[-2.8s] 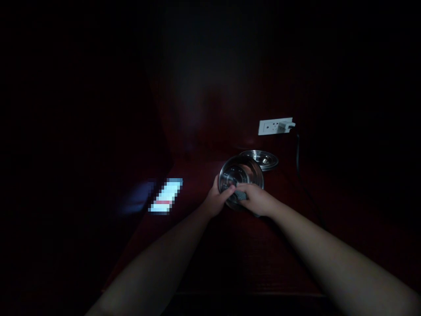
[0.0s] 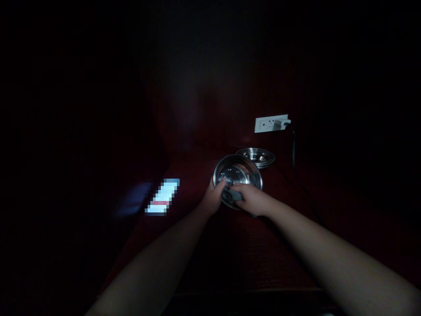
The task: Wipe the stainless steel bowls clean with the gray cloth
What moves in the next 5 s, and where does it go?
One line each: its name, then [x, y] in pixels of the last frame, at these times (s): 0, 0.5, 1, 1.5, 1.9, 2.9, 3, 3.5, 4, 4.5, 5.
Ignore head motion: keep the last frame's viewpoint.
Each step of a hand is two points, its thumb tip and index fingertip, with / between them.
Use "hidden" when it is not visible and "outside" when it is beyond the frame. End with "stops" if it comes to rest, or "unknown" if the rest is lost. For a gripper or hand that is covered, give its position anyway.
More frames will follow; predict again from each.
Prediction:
right hand: [237, 201]/[230, 200] [237, 202]/[230, 200] [237, 202]/[229, 200] [237, 201]/[226, 195] [231, 201]/[223, 198] [231, 203]/[223, 203] [232, 201]/[225, 203] [232, 196]/[232, 201] [233, 194]/[235, 200] [232, 196]/[236, 202] [231, 198]/[238, 205]

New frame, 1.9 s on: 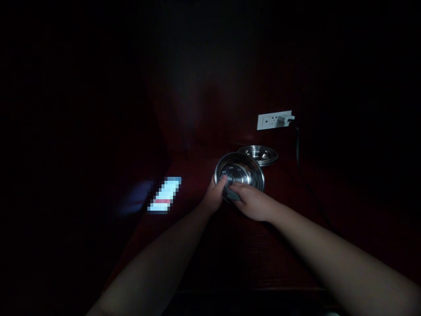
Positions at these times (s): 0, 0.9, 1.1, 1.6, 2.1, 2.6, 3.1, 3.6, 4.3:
right hand: [233, 199]/[225, 196] [233, 201]/[225, 201] [234, 199]/[227, 201] [234, 195]/[234, 200] [235, 192]/[237, 198] [234, 194]/[238, 200] stops

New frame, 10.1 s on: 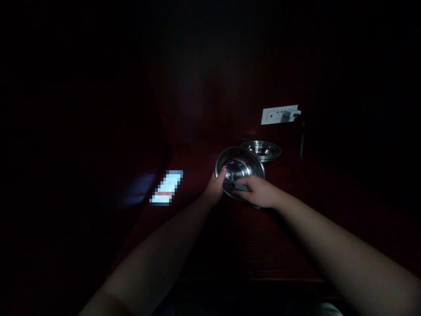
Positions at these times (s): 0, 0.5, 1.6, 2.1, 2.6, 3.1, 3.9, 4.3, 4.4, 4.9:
left hand: [225, 167]/[227, 165] [225, 168]/[227, 165] [240, 183]/[234, 167] [230, 171]/[231, 168] [232, 171]/[234, 168] [235, 174]/[232, 166] [238, 177]/[231, 166] [237, 175]/[231, 165] stops
right hand: [235, 193]/[238, 197] [236, 193]/[238, 197] [238, 185]/[242, 191] [237, 190]/[237, 190] [244, 189]/[239, 185] [243, 189]/[239, 186] [240, 190]/[242, 190] [237, 190]/[237, 191] [237, 190]/[236, 191] [246, 190]/[241, 189]

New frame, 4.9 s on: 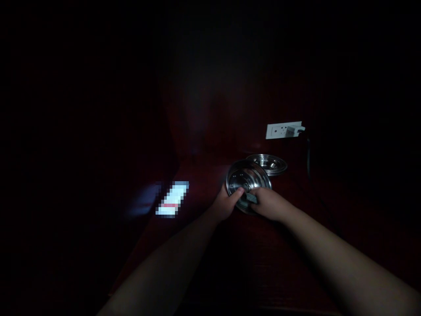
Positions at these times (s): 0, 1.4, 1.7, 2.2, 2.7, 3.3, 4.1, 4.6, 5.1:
right hand: [253, 205]/[247, 202] [254, 204]/[243, 195] [252, 205]/[243, 199] [249, 208]/[243, 204] [252, 205]/[241, 196] stops

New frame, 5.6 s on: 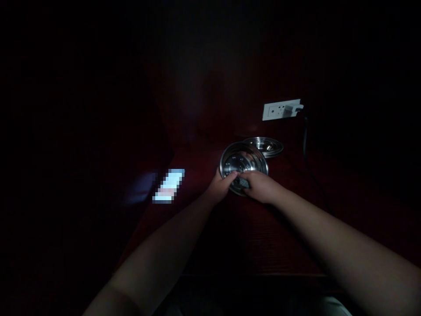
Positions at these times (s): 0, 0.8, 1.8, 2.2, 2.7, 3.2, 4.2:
left hand: [237, 172]/[232, 162] [237, 172]/[233, 164] [238, 172]/[232, 162] [238, 172]/[233, 162] [237, 172]/[234, 163] [236, 171]/[233, 163] [239, 174]/[239, 169]

